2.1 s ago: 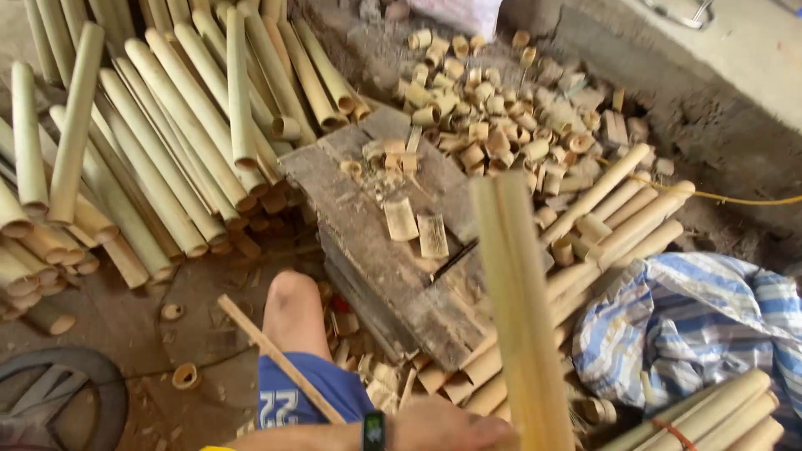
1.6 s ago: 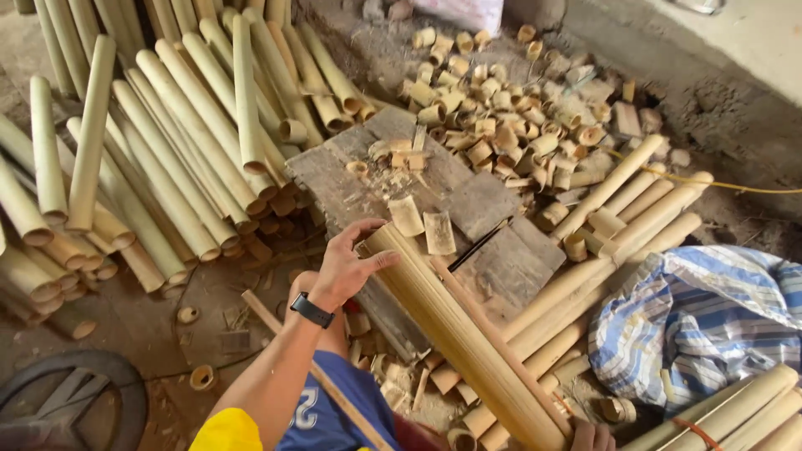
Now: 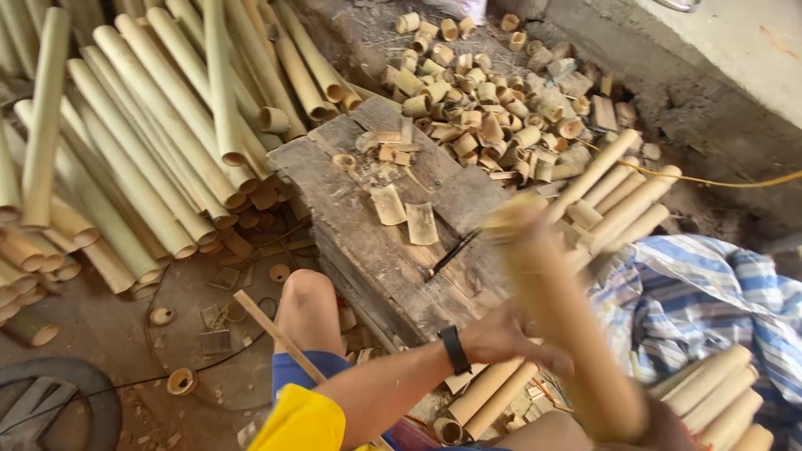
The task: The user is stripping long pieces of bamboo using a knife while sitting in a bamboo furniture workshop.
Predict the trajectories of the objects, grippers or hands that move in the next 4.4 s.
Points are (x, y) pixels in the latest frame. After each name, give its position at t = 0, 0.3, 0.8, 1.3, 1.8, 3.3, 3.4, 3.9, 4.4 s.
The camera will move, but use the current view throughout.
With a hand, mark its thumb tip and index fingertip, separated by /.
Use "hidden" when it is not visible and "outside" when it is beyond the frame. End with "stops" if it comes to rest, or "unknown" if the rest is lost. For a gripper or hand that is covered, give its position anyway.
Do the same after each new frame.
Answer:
long split bamboo tube: (566, 319) (504, 335) (491, 325) (491, 314) (504, 324) (510, 339) (509, 345) (495, 373) (499, 379)
thin bamboo measuring stick: hidden (514, 328) hidden hidden hidden (536, 343) (532, 351) (531, 350) (542, 359)
left hand: (555, 384)/(565, 290) (506, 308)/(494, 301) (487, 335)/(493, 312) (473, 326)/(503, 296) (480, 341)/(504, 312) (482, 343)/(502, 308) (483, 344)/(496, 318) (414, 297)/(455, 249) (406, 299)/(441, 275)
right hand: outside/(576, 399) (523, 433)/(577, 377) (526, 404)/(557, 362) (535, 398)/(561, 357) (551, 392)/(580, 362) (554, 381)/(566, 396) (558, 377)/(572, 392) (548, 422)/(560, 428) (566, 433)/(579, 433)

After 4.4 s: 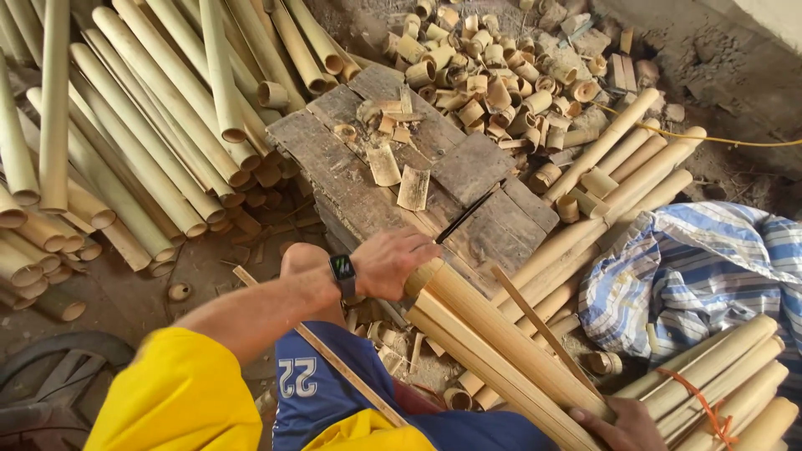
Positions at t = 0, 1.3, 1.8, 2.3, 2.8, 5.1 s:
long split bamboo tube: (501, 357) (510, 304) (523, 300) (486, 320) (488, 372) outside
thin bamboo measuring stick: (549, 336) (540, 288) (536, 281) (535, 312) (512, 340) hidden
left hand: (402, 279)/(436, 255) (490, 323)/(509, 276) (492, 300)/(509, 274) (406, 306)/(441, 232) (416, 305)/(415, 263) outside
right hand: (573, 409)/(587, 408) (550, 339)/(582, 360) (566, 329)/(577, 356) (547, 374)/(566, 361) (523, 420)/(532, 423) unknown

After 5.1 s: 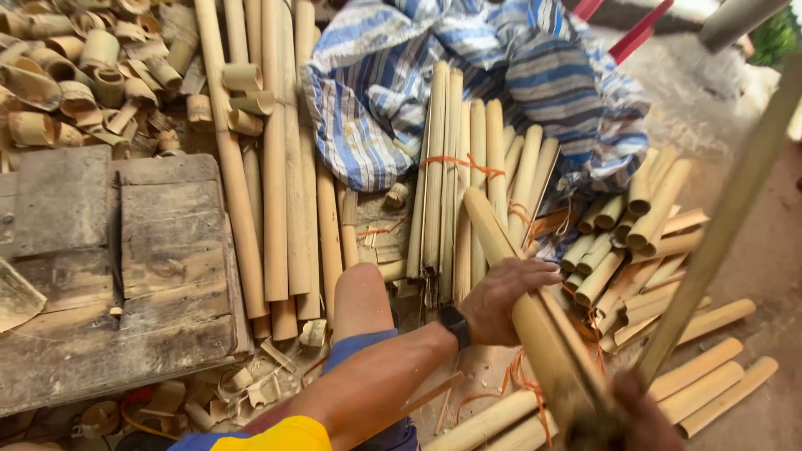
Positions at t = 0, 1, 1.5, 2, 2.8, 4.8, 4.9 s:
long split bamboo tube: (541, 326) (193, 360) (232, 343) (267, 278) (260, 258) (235, 250) (279, 237)
thin bamboo measuring stick: hidden (280, 326) (310, 314) (296, 246) (312, 232) hidden hidden
left hand: (539, 331)/(547, 271) (47, 404)/(91, 372) (88, 363)/(110, 351) (220, 323)/(195, 295) (224, 280)/(216, 261) (249, 270)/(230, 234) (249, 269)/(228, 235)

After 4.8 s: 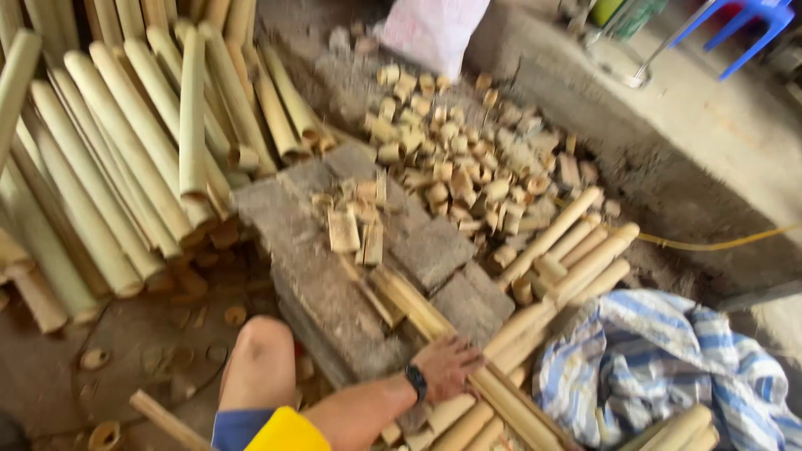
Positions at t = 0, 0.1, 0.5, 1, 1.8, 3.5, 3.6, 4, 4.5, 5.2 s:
long split bamboo tube: (482, 373) (490, 386) (497, 389) (502, 388) (506, 391) (510, 416) (504, 417) outside (584, 230) (107, 270)
left hand: (481, 397)/(486, 359) (484, 399)/(487, 360) (490, 388)/(482, 357) (469, 389)/(471, 349) (479, 405)/(472, 348) (483, 419)/(482, 370) (467, 426)/(489, 375) (466, 431)/(493, 406) (431, 347)/(431, 309) (73, 235)/(86, 226)

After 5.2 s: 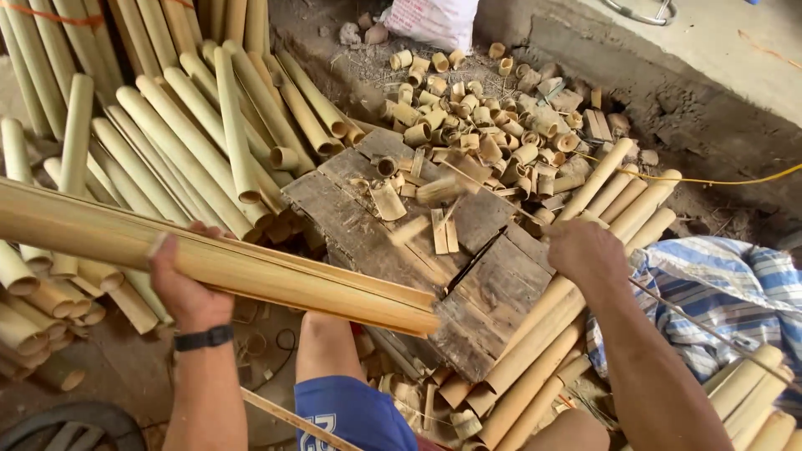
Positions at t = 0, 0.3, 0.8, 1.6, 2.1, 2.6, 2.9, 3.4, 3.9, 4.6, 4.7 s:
long split bamboo tube: (207, 261) (282, 274) (330, 324) (446, 365) (434, 347) (428, 350) (429, 348) (506, 368) (524, 341) (512, 327) (513, 329)
thin bamboo measuring stick: (614, 269) (598, 295) (690, 307) (497, 339) (498, 377) (457, 360) (459, 358) (546, 393) (550, 350) (550, 340) hidden
left hand: (179, 233)/(182, 226) (296, 280)/(306, 254) (300, 314)/(324, 290) (360, 305)/(378, 290) (353, 296)/(365, 292) (373, 295)/(355, 285) (376, 299)/(351, 281) (444, 299)/(431, 294) (494, 344)/(510, 312) (494, 336)/(508, 302) (495, 344)/(508, 304)
right hand: (565, 256)/(543, 243) (503, 247)/(495, 248) (569, 259)/(565, 258) (549, 358)/(546, 341) (465, 369)/(474, 353) (475, 374)/(478, 365) (478, 375)/(479, 366) (521, 404)/(533, 372) (554, 390)/(569, 355) stops

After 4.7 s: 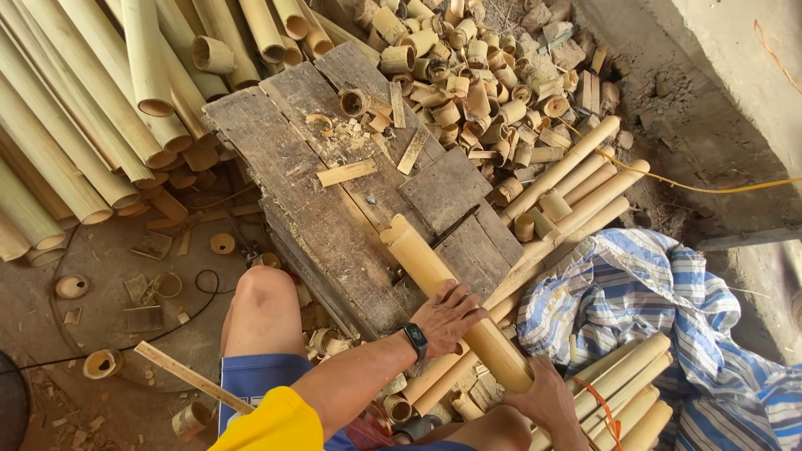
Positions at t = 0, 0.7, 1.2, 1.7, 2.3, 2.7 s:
left hand: (462, 347)/(487, 310) (462, 341)/(486, 323) (473, 318)/(481, 308) (468, 318)/(489, 312) (464, 341)/(490, 314) (465, 352)/(484, 313)
right hand: (509, 397)/(531, 365) (522, 417)/(544, 395) (537, 412)/(536, 402) (533, 396)/(544, 397) (543, 422)/(543, 385) (539, 406)/(530, 380)

